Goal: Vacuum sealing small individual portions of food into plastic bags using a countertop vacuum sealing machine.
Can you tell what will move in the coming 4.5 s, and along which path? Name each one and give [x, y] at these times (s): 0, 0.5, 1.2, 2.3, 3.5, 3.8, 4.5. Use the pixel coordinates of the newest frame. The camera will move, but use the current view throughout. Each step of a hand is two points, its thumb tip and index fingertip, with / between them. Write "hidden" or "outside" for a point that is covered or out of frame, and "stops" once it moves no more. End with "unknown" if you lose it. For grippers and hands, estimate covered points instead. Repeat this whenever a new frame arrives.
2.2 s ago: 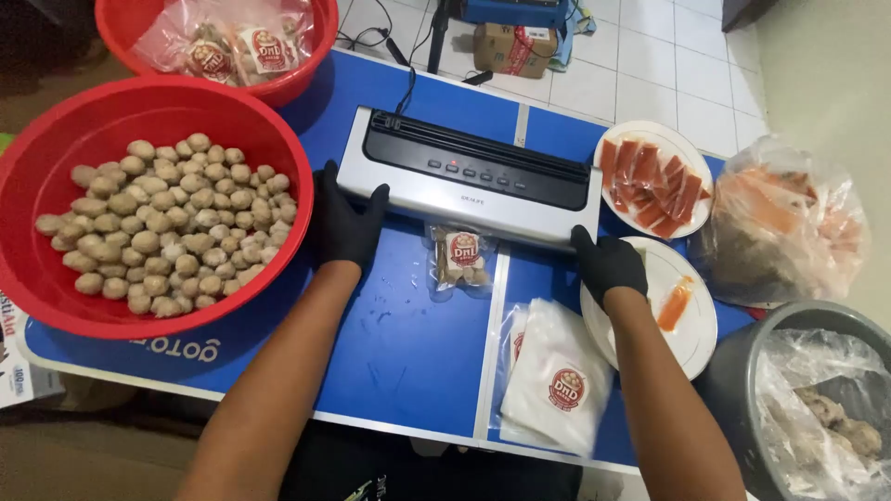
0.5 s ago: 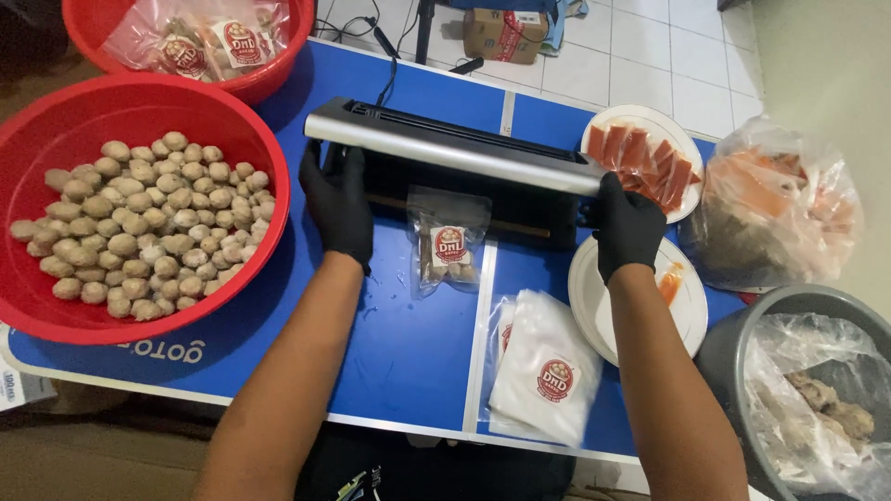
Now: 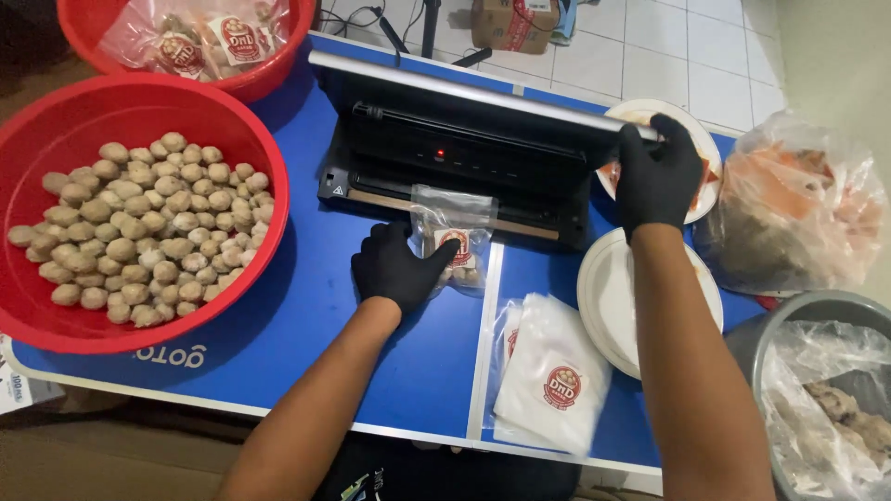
small clear labeled bag of meatballs: [452, 245] [477, 257] [482, 264] [455, 346] [440, 346] [437, 337] [445, 291]
left hand: [462, 243]/[412, 234] [463, 249]/[442, 232] [449, 247]/[452, 248] [438, 317]/[443, 301] [405, 298]/[408, 306] [404, 287]/[408, 286] [419, 247]/[421, 244]
right hand: [625, 128]/[656, 117] [636, 100]/[646, 93] [618, 85]/[651, 54] [459, 339]/[480, 337] [483, 326]/[485, 320] [479, 308]/[480, 295] [486, 259]/[492, 251]

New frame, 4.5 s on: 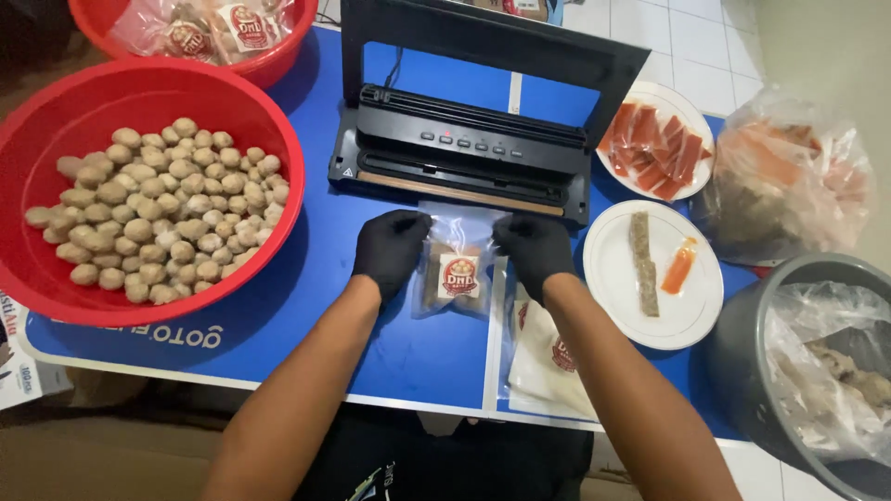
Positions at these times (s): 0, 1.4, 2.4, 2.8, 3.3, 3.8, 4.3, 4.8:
silver and black vacuum sealer: [471, 131] [471, 131] [471, 127] [470, 144] [470, 150] [467, 145] stops
small clear labeled bag of meatballs: [457, 262] [460, 230] stops
left hand: [429, 222]/[430, 219] [428, 188]/[427, 170] [405, 162]/[403, 143] [405, 169]/[409, 159] [418, 96]/[427, 100] [385, 70]/[385, 77] [363, 67]/[365, 73] [386, 77]/[383, 83]
right hand: [494, 231]/[499, 224] [499, 203]/[509, 192] [622, 94]/[623, 69] [583, 217]/[588, 181] [592, 169]/[603, 156] [551, 131]/[561, 127] [544, 140]/[565, 115] [548, 136]/[570, 115]

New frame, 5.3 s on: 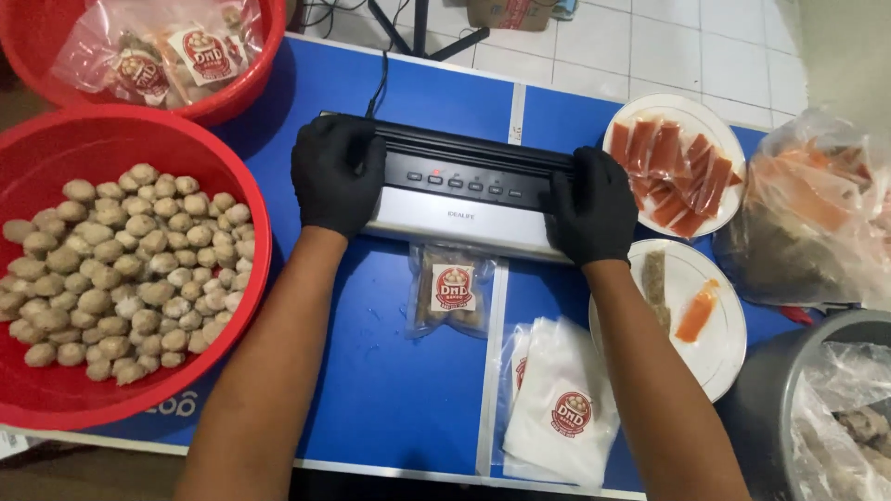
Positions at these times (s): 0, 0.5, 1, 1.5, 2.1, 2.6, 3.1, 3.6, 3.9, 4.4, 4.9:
left hand: [376, 131]/[375, 128] [458, 173]/[443, 133] [452, 176]/[443, 133] [456, 172]/[441, 131] [432, 159]/[435, 131] [431, 157]/[427, 137] [432, 220]/[464, 185] [429, 237]/[454, 191] [433, 222]/[437, 181] [434, 228]/[449, 187] [433, 222]/[436, 186]

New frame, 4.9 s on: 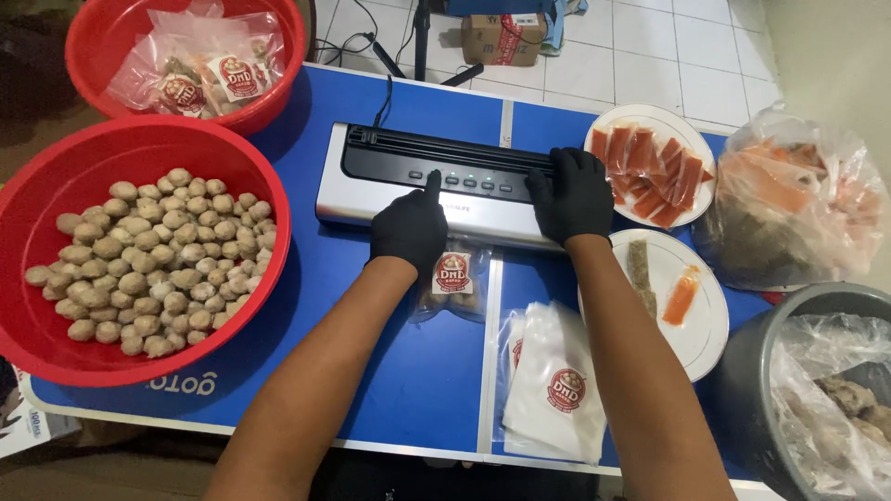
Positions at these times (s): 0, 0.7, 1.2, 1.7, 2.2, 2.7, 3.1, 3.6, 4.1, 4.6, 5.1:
left hand: [432, 210]/[434, 180] [432, 212]/[451, 185] [426, 218]/[457, 188] [427, 228]/[454, 191] [425, 226]/[455, 184] [431, 213]/[454, 183] [428, 211]/[437, 184] [438, 210]/[412, 177] [438, 214]/[425, 175] [431, 215]/[451, 185] [431, 213]/[434, 193]

